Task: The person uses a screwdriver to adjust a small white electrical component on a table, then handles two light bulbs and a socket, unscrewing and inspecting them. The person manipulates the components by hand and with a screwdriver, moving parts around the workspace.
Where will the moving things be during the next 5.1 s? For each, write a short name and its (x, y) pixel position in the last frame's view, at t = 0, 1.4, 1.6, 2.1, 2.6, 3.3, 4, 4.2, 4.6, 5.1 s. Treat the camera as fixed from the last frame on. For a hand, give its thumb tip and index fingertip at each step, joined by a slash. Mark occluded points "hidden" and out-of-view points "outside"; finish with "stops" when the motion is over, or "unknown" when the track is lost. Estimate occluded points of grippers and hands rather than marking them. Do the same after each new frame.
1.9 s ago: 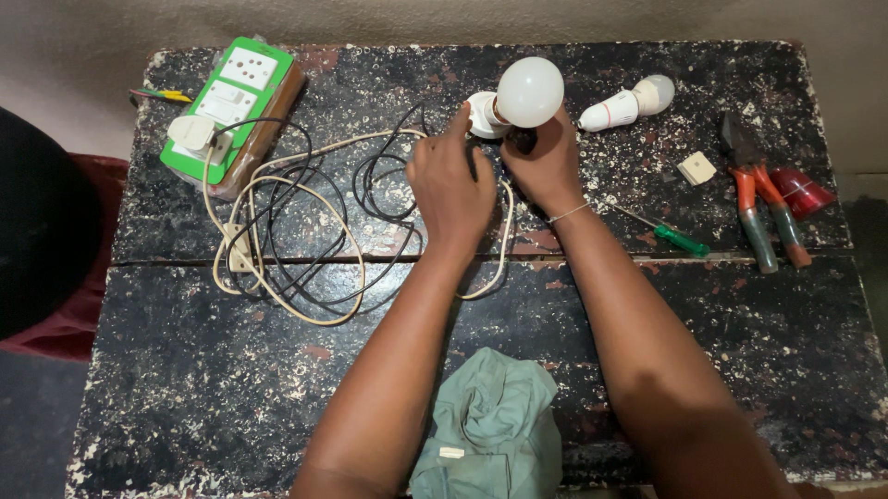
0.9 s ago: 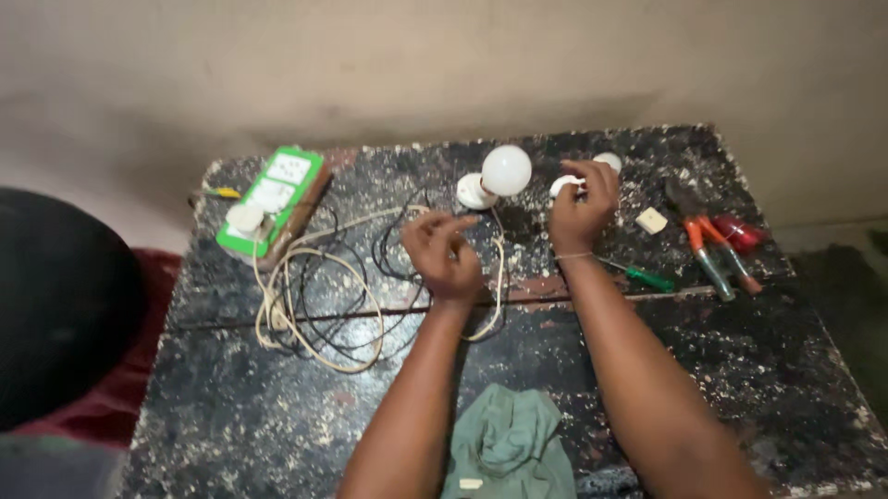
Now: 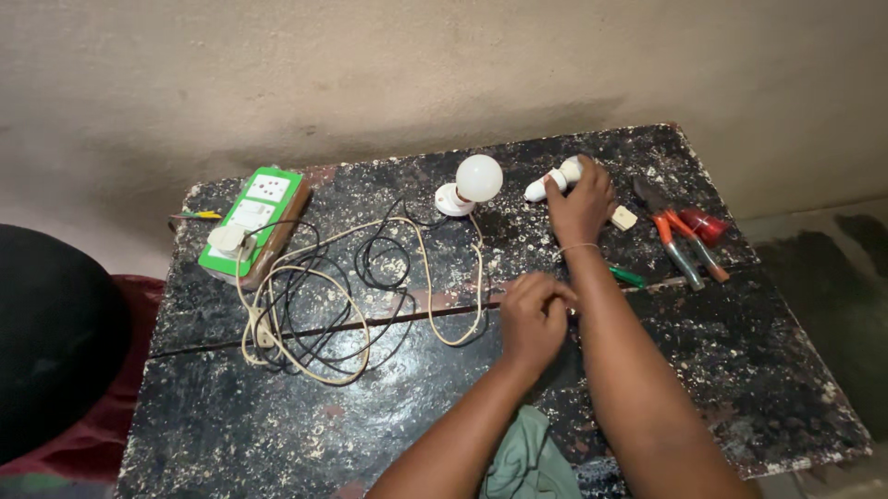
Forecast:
small white light bulb: (572, 169) (589, 224) (562, 246) (541, 239) (553, 245) (553, 262) (594, 239) (594, 212) (569, 216) (548, 248)
white bulb socket with orange ring: (544, 186) (552, 253) (539, 269) (529, 275) (532, 274) (532, 289) (536, 288) (540, 279) (518, 269) (515, 285)
left hand: (556, 299)/(567, 300) (551, 282)/(519, 235) (552, 282)/(538, 250) (547, 277)/(533, 264) (541, 282)/(528, 261) (542, 288)/(534, 282) (561, 287)/(543, 281) (568, 279)/(542, 265) (541, 271)/(517, 257) (533, 277)/(519, 270)
right hand: (547, 181)/(581, 155) (566, 225)/(594, 207) (546, 248)/(562, 220) (578, 208)/(553, 209) (580, 243)/(566, 220) (538, 251)/(543, 249) (613, 230)/(600, 215) (596, 210)/(606, 194) (552, 231)/(584, 204) (525, 263)/(555, 225)

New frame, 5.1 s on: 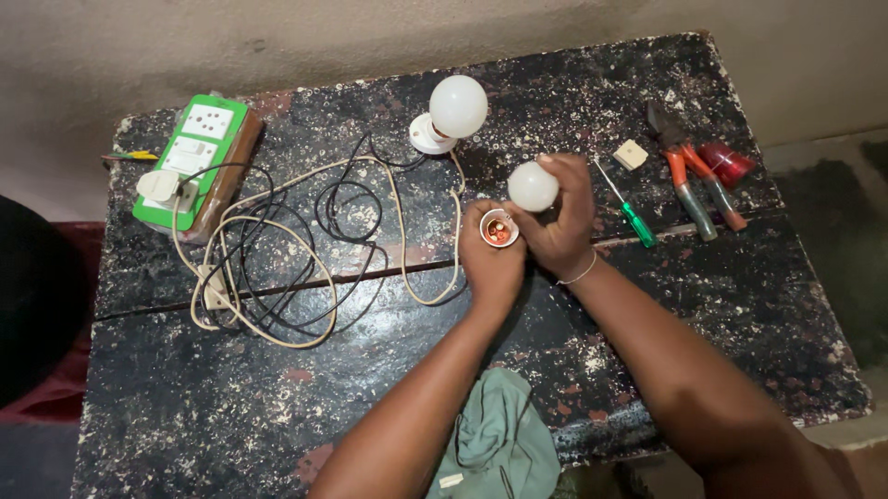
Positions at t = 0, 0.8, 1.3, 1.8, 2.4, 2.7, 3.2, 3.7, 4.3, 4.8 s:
small white light bulb: (533, 187) (522, 173) (521, 161) (498, 168) (488, 175) stops
white bulb socket with orange ring: (499, 229) (501, 228) (503, 229) (509, 230) (507, 227) (511, 223) (530, 198) (532, 191) (528, 223) (521, 224)
left hand: (518, 221)/(503, 212) (524, 219)/(505, 205) (525, 222)/(508, 196) (532, 225)/(520, 210) (534, 217)/(509, 198) (512, 219)/(503, 188) (535, 217)/(514, 180) (495, 205)/(531, 228) (501, 217)/(522, 236) (498, 213)/(511, 237)
right hand: (507, 205)/(542, 160) (528, 196)/(541, 143) (535, 162)/(539, 145) (515, 177)/(519, 157) (554, 155)/(538, 149) (511, 239)/(511, 190) (553, 183)/(554, 151) (566, 190)/(549, 160) (546, 212)/(537, 202) (537, 207)/(525, 198)

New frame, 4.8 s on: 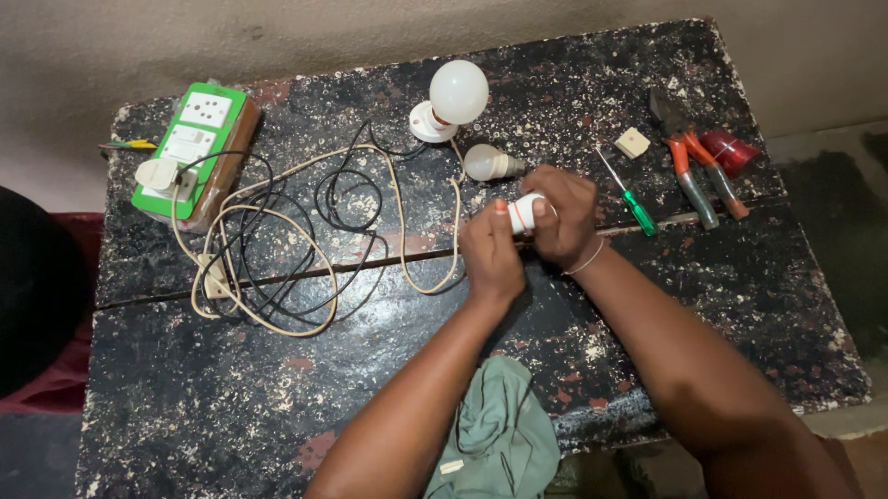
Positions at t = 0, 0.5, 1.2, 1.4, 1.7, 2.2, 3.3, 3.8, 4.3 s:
white bulb socket with orange ring: (522, 213) (523, 203) (504, 200) (513, 198) (523, 200) stops
left hand: (499, 202)/(512, 227) (498, 198)/(513, 217) (471, 191)/(508, 206) (480, 193)/(517, 211) (490, 196)/(521, 215) stops
right hand: (538, 196)/(526, 188) (525, 184)/(525, 190) (503, 216)/(493, 157) (522, 219)/(510, 156) (537, 198)/(529, 167) (543, 190)/(539, 162) (542, 200)/(528, 156) (539, 197)/(526, 161) (543, 220)/(529, 182)

